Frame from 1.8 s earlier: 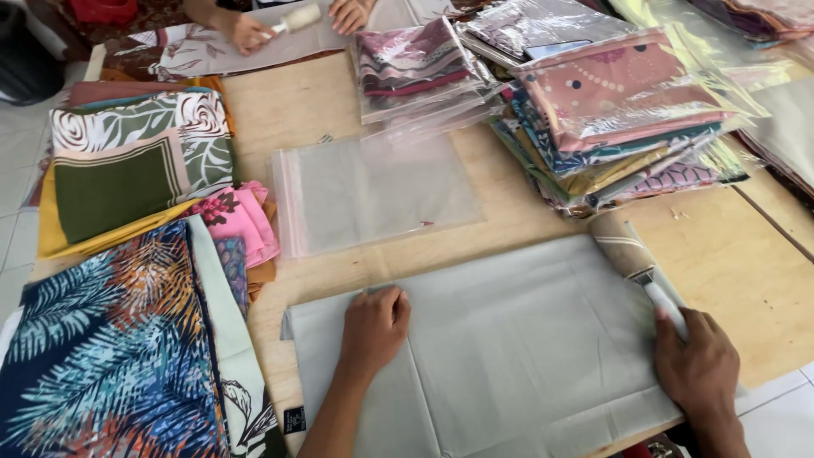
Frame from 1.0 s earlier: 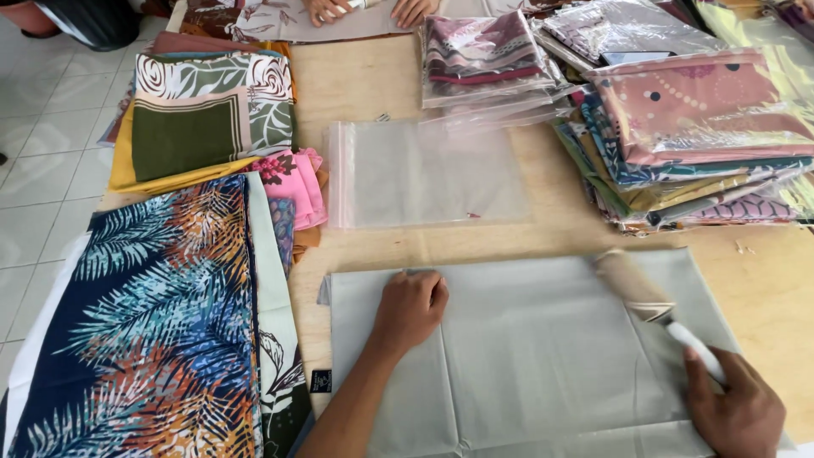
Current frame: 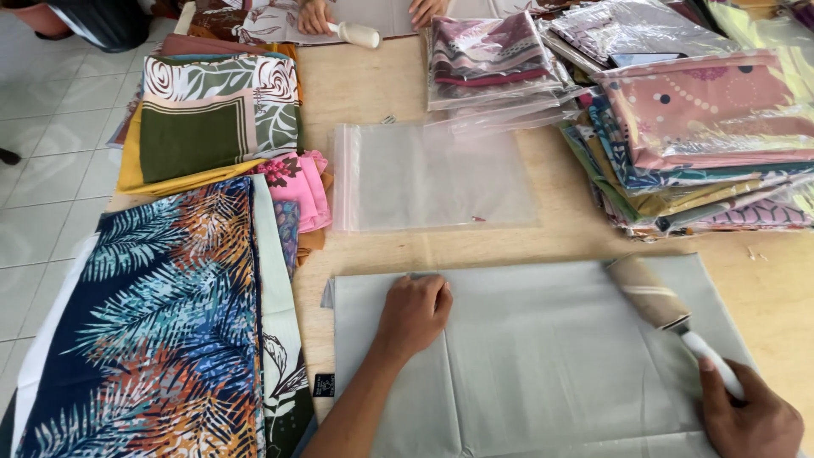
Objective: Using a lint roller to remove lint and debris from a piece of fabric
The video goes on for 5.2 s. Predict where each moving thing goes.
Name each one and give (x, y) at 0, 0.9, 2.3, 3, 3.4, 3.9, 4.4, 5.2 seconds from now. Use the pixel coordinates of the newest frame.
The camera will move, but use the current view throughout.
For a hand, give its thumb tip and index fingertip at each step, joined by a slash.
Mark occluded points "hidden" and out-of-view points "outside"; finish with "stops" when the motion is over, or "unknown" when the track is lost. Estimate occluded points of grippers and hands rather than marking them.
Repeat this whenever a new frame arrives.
lint roller with white handle: (665, 312) (702, 304) (659, 311) (651, 315) (656, 311) (680, 306) (654, 307) (696, 298)
right hand: (712, 360)/(725, 360) (723, 357)/(736, 363) (705, 367)/(710, 359) (703, 368)/(711, 359) (700, 365)/(709, 359) (709, 366)/(723, 361) (697, 364)/(708, 355) (716, 365)/(726, 359)

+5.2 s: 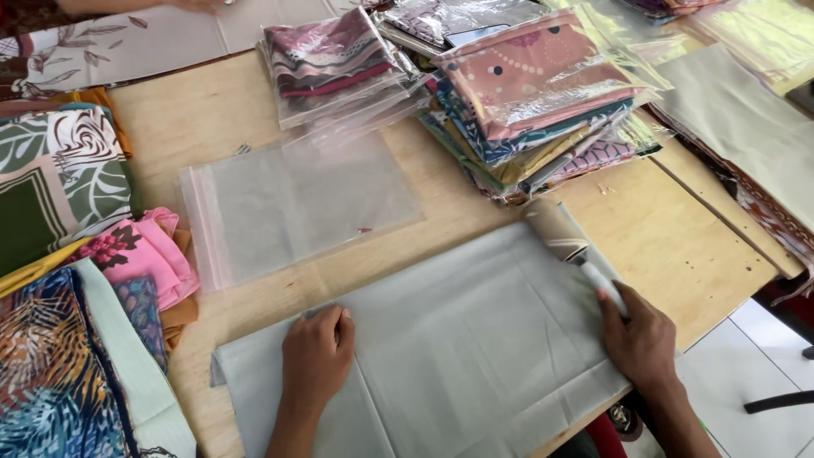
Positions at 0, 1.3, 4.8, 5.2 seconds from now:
lint roller with white handle: (568, 244) (574, 250) (547, 253) (546, 255)
right hand: (598, 299)/(605, 289) (592, 296)/(611, 316) (587, 289)/(591, 288) (586, 292)/(591, 295)

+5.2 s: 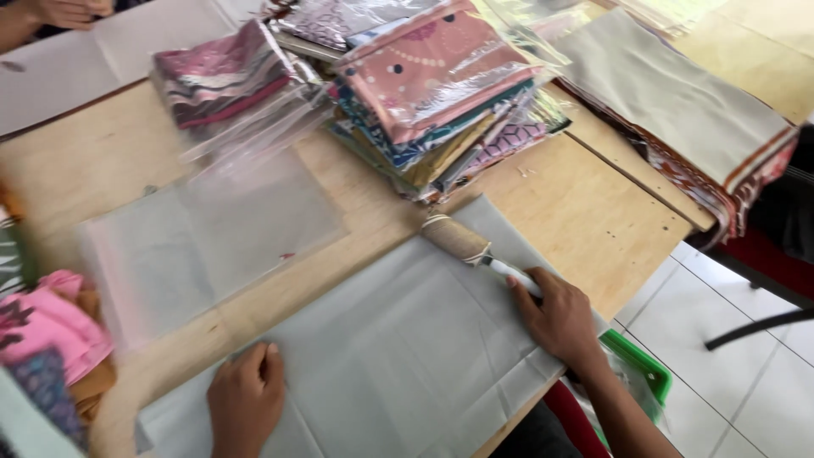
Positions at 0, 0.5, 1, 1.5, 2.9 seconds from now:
lint roller with white handle: (472, 249) (474, 252) (478, 250) (499, 234) (496, 234)
right hand: (511, 281)/(520, 281) (512, 286)/(523, 289) (517, 283)/(532, 284) (533, 273)/(548, 273) (531, 274)/(548, 271)

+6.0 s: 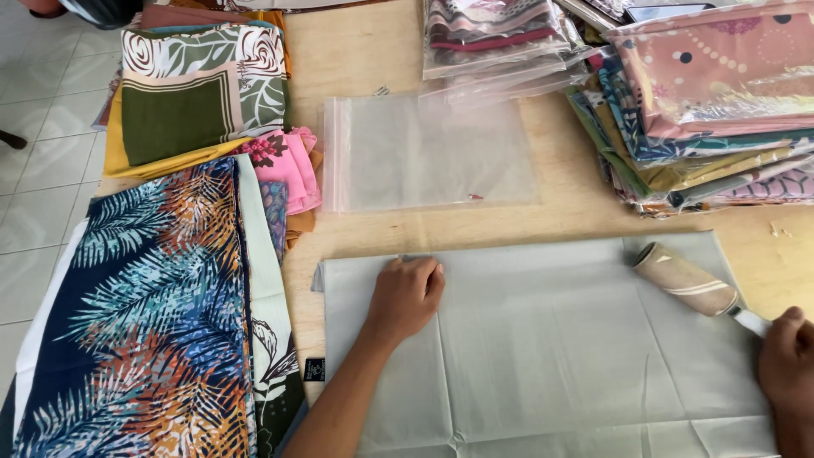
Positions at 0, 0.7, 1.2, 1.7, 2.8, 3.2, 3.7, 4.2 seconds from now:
lint roller with white handle: (710, 295) (716, 294) (737, 283) (758, 280) (751, 276) (744, 282) (699, 297) (730, 274)
right hand: (804, 313)/(788, 352) (792, 323)/(787, 349) outside/(797, 360) outside/(800, 356) outside/(800, 355) outside/(809, 363) (797, 315)/(790, 356) (813, 316)/(796, 356)

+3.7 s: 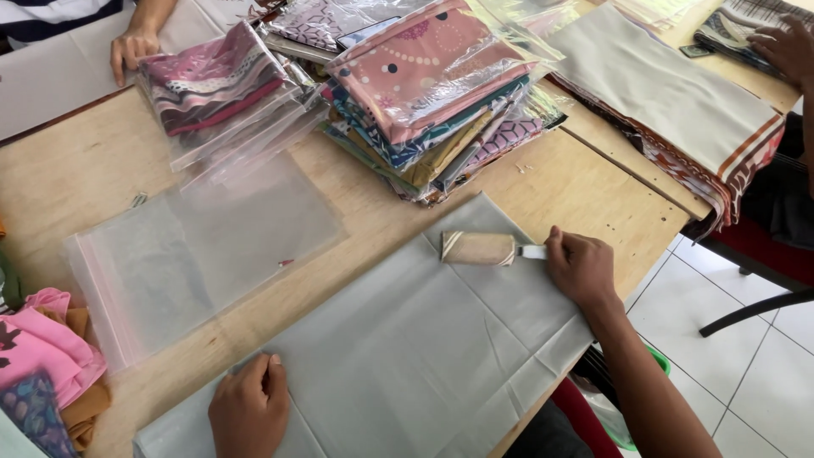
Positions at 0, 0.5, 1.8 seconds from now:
lint roller with white handle: (499, 249) (509, 220) (510, 229)

